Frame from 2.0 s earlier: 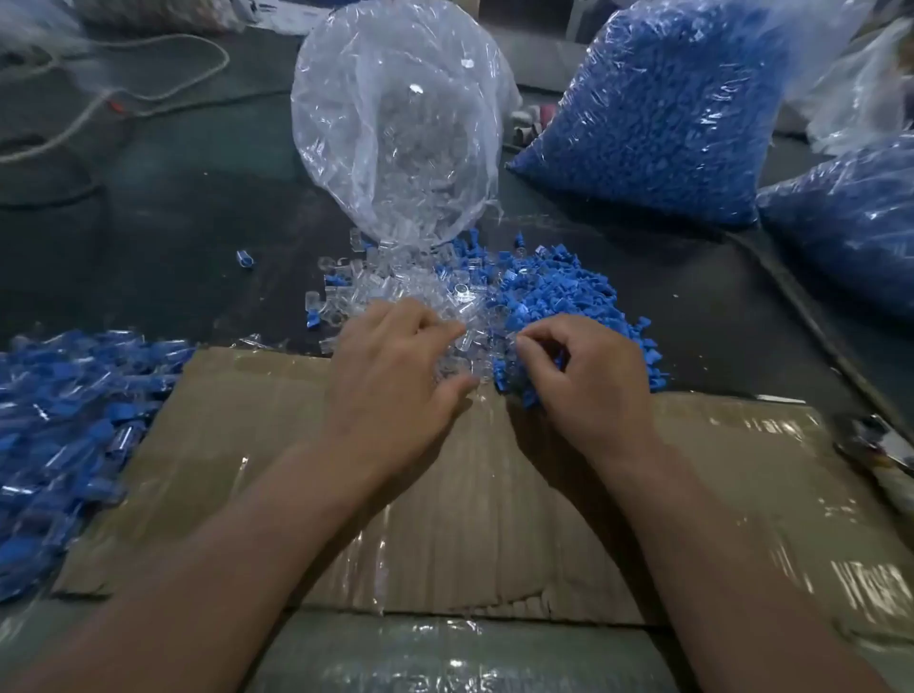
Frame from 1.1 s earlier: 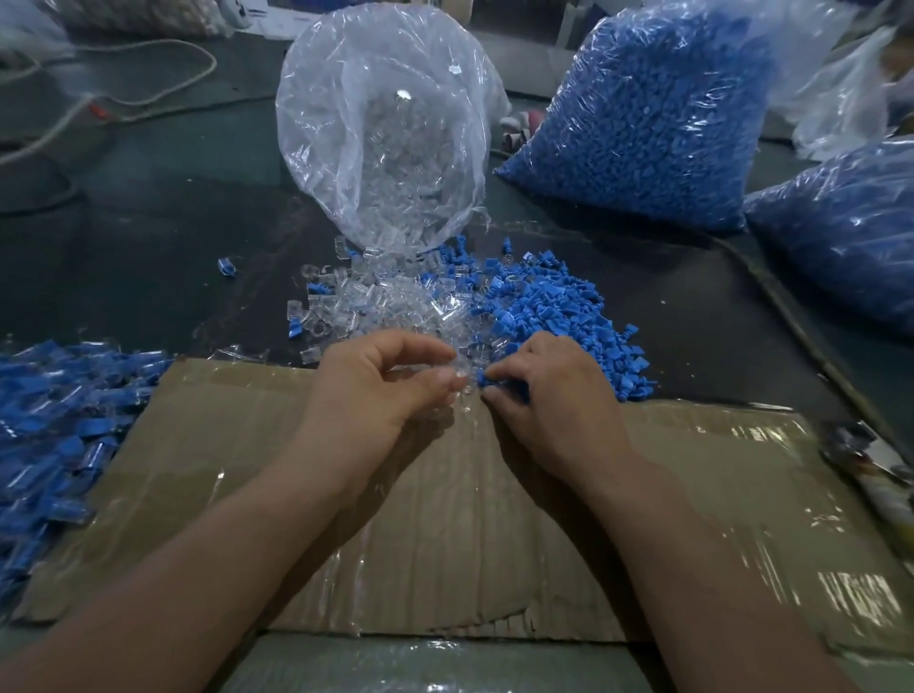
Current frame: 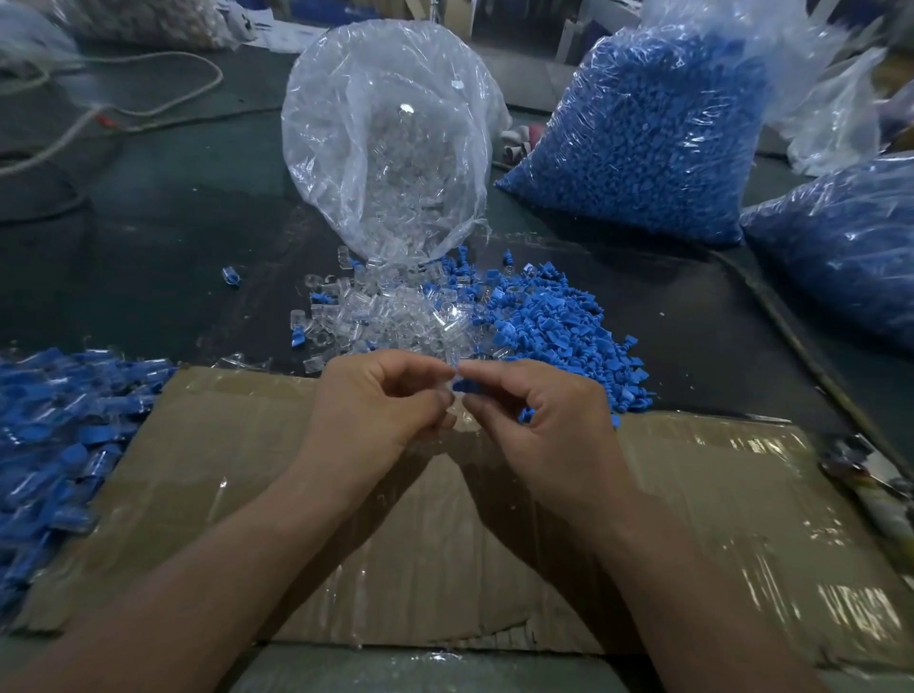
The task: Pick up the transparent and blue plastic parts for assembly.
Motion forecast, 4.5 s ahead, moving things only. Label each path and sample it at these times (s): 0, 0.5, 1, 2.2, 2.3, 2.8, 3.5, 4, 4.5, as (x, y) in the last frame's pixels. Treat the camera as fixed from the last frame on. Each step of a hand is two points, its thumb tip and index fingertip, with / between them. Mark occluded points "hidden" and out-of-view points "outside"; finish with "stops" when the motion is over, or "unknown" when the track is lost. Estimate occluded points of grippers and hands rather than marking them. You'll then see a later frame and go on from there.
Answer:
small blue plastic part: (461, 384) (464, 387) (471, 392) (468, 398) (467, 396) (465, 408) (463, 407) (461, 400) (481, 411)
left hand: (449, 393)/(462, 374) (457, 397)/(471, 387) (465, 400)/(471, 387) (467, 412)/(467, 400) (465, 413)/(463, 400) (465, 427)/(467, 418) (459, 418)/(458, 412) (463, 413)/(454, 398) (479, 420)/(472, 410)
right hand: (459, 396)/(450, 356) (476, 390)/(453, 357) (476, 391)/(457, 364) (453, 422)/(446, 366) (456, 424)/(450, 366) (455, 432)/(455, 380) (451, 431)/(448, 387) (448, 426)/(445, 389) (462, 439)/(470, 405)

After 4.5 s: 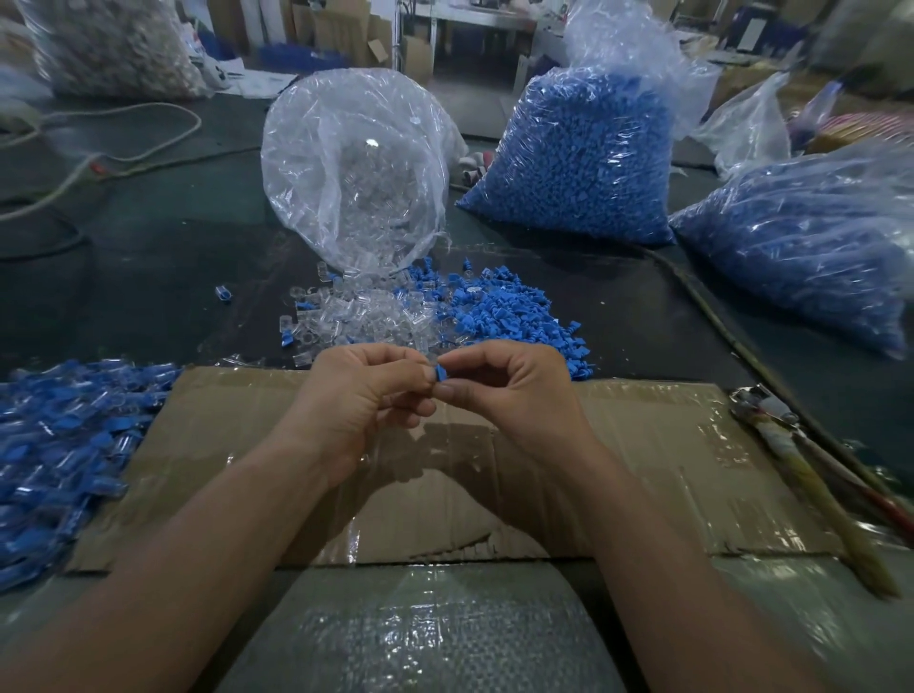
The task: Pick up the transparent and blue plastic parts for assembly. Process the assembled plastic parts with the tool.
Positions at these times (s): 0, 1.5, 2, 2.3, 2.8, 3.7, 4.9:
pliers with red and yellow handles: (785, 436) (822, 478) (655, 404) (585, 401) (582, 401) (472, 352) (458, 372)
small blue plastic part: (440, 373) (480, 446) (465, 446) (455, 440) (447, 415) (403, 354) (397, 350)
left hand: (440, 382)/(432, 373) (478, 460)/(469, 443) (465, 461)/(454, 441) (454, 456)/(444, 433) (448, 425)/(439, 409) (402, 364)/(397, 353) (410, 358)/(400, 348)
right hand: (427, 397)/(429, 366) (722, 432)/(690, 421) (601, 427)/(576, 424) (550, 417)/(533, 395) (576, 452)/(578, 408) (494, 396)/(483, 348) (468, 410)/(462, 369)

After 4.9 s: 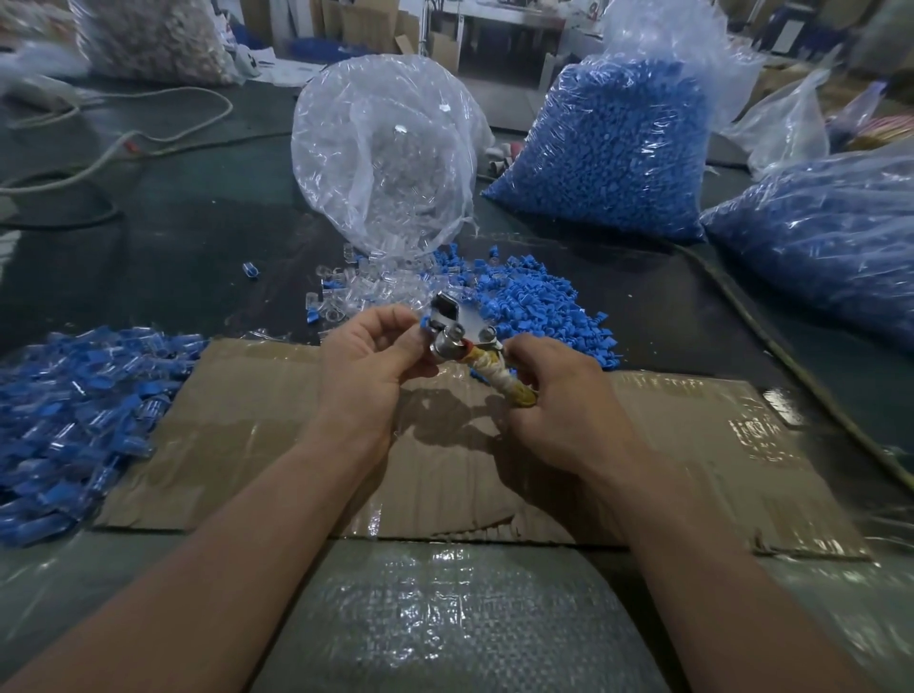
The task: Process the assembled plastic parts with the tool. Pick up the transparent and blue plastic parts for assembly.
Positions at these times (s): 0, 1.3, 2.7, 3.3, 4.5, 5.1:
pliers with red and yellow handles: (483, 353) (572, 338) (559, 346) stops
small blue plastic part: (426, 323) (428, 507) stops
small blue plastic part: hidden hidden (478, 362) (457, 368) (459, 367) (465, 364)
left hand: (437, 334)/(427, 324) (423, 358)/(427, 361) (439, 379)/(444, 348) (453, 381)/(463, 351) (463, 383)/(459, 369) (454, 380)/(461, 364)
right hand: (490, 393)/(487, 351) (550, 379)/(589, 337) (485, 352)/(478, 348) (459, 369)/(456, 361) (448, 380)/(448, 356) (461, 378)/(453, 337)

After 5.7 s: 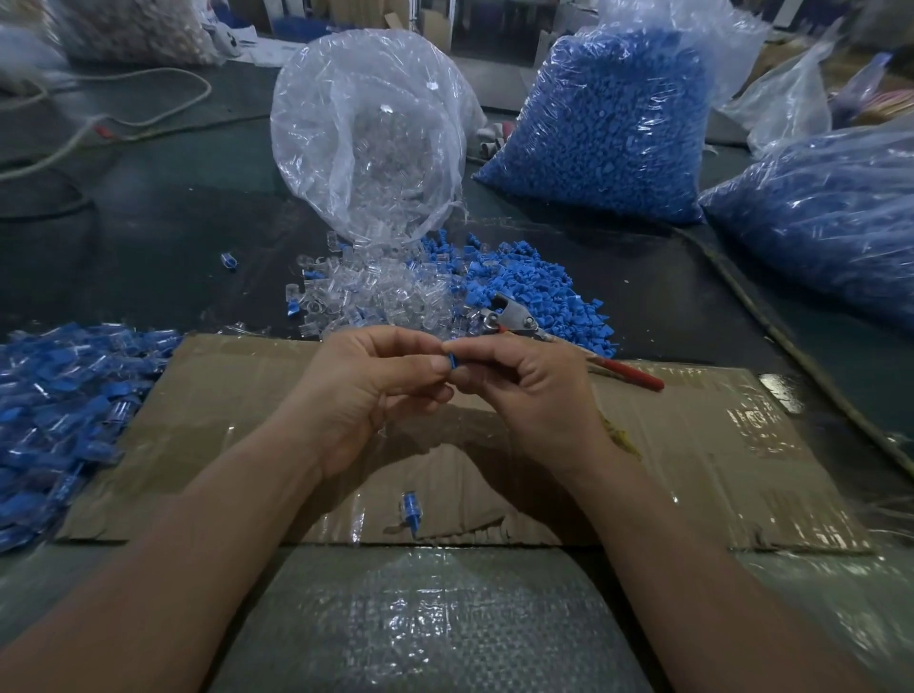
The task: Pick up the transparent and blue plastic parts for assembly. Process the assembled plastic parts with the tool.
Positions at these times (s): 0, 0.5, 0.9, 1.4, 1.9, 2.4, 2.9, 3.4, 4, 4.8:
pliers with red and yellow handles: (550, 339) (550, 339) (536, 343) (532, 300) (475, 334) (474, 338) (467, 342) (506, 323) (540, 331) (541, 340)
small blue plastic part: (451, 361) (445, 363) (441, 357) (422, 334) (411, 313) (411, 312) (406, 317) (403, 315) (445, 543) (445, 543)
left hand: (449, 381)/(452, 364) (443, 377)/(441, 369) (438, 374)/(436, 366) (419, 346)/(414, 338) (417, 326)/(411, 316) (419, 325)/(412, 317) (416, 329)/(409, 321) (406, 329)/(394, 314) (475, 498)/(474, 491) (405, 338)/(407, 331)
right hand: (452, 372)/(443, 334) (462, 367)/(469, 324) (517, 409)/(570, 338) (561, 359)/(558, 307) (495, 369)/(497, 323) (481, 377)/(486, 337) (477, 384)/(487, 365) (513, 359)/(517, 325) (520, 370)/(572, 326) (515, 376)/(573, 344)

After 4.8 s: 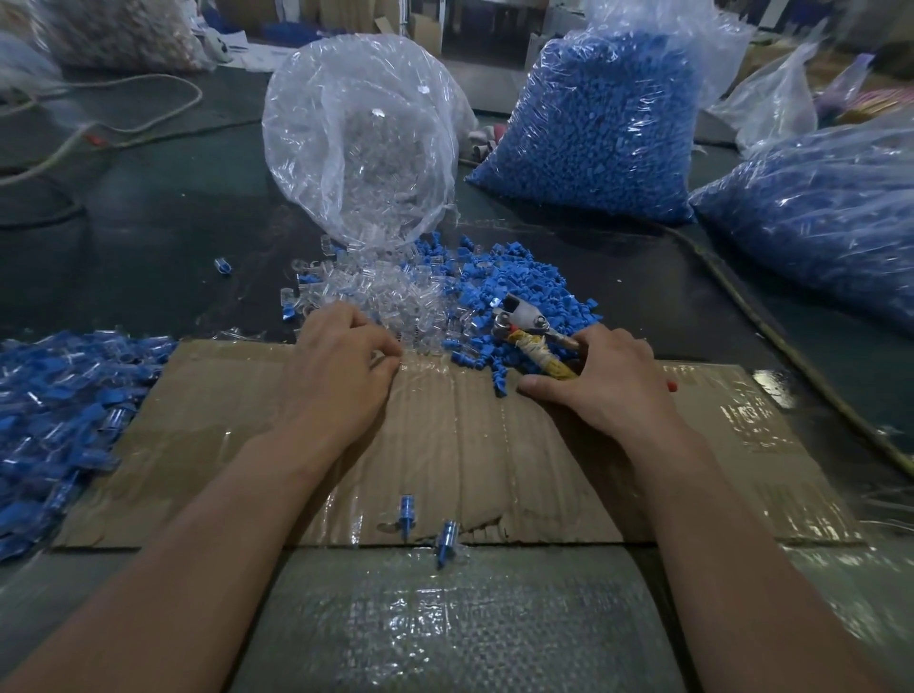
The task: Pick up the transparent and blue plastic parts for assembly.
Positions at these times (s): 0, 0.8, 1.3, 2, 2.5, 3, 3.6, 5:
small blue plastic part: hidden hidden (456, 360) (463, 343) (448, 343) (449, 354) (449, 352) (445, 372)
left hand: (401, 340)/(403, 333) (411, 347)/(406, 333) (434, 359)/(432, 334) (426, 365)/(437, 356) (432, 359)/(424, 352) (446, 366)/(445, 355) (443, 363)/(448, 348) (442, 384)/(437, 371)
right hand: (511, 376)/(568, 343) (507, 357)/(564, 319) (448, 352)/(446, 343) (453, 336)/(461, 341) (453, 342)/(449, 344) (443, 354)/(455, 366) (441, 359)/(453, 366) (448, 374)/(435, 346)

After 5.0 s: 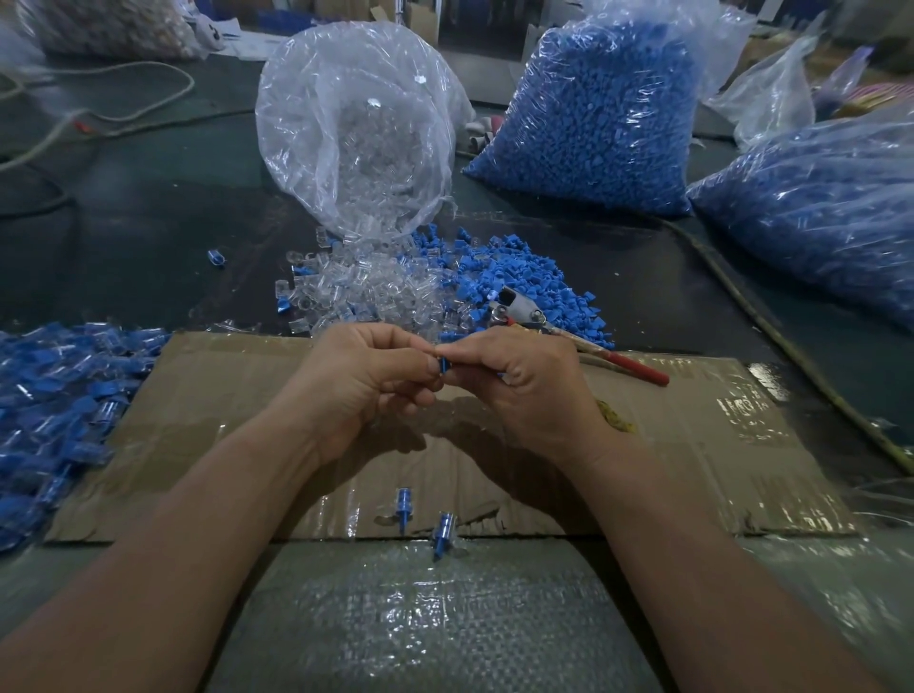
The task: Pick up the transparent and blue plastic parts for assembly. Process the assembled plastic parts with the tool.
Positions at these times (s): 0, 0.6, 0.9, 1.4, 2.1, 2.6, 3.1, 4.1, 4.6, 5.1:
pliers with red and yellow handles: (550, 334) (550, 334) (550, 334) (538, 336) (533, 292) (466, 328) (467, 334) (527, 308) (532, 332) (524, 334)
small blue plastic part: (443, 364) (444, 364) (442, 365) (434, 353) (419, 328) (406, 305) (406, 311) (461, 391) (456, 509) (429, 500)
left hand: (439, 376)/(434, 363) (442, 380)/(433, 363) (435, 374)/(431, 364) (433, 362)/(423, 353) (414, 335)/(410, 325) (410, 316)/(406, 308) (419, 315)/(409, 311) (454, 391)/(454, 388) (471, 500)/(471, 493) (385, 331)/(390, 298)
right hand: (445, 366)/(432, 338) (444, 369)/(434, 339) (436, 376)/(436, 337) (523, 400)/(573, 324) (553, 342)/(549, 309) (493, 370)/(492, 330) (476, 377)/(486, 347) (512, 343)/(552, 321) (499, 361)/(558, 330) (493, 366)/(547, 328)

